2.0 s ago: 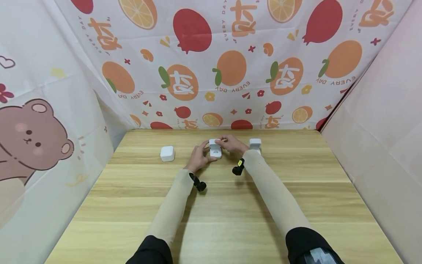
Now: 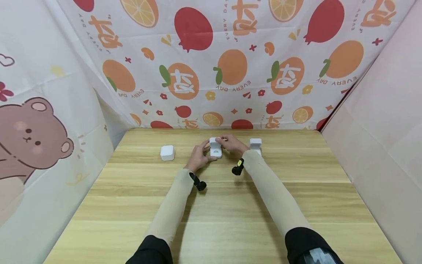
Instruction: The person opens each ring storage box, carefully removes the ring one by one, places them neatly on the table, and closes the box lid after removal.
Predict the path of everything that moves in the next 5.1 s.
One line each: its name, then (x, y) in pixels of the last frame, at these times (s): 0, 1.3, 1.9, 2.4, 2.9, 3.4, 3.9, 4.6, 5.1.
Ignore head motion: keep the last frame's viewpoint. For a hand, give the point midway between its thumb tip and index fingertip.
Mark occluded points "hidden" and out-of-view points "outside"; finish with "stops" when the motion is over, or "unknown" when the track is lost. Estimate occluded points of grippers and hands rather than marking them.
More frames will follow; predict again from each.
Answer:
right hand: (205, 141) (205, 139) (205, 139) (205, 139) (210, 137) (210, 138) (211, 143) (210, 148) (209, 149)

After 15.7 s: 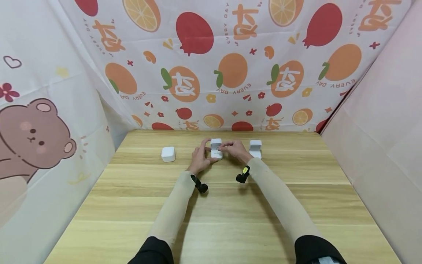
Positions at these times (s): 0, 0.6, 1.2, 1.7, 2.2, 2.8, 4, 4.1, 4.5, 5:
small silver ring: (218, 152) (220, 152) (220, 153) (219, 154) (220, 156) (219, 158) (219, 160) stops
right hand: (208, 148) (210, 149) (210, 151) (209, 152) (210, 154) (209, 157) (209, 159) stops

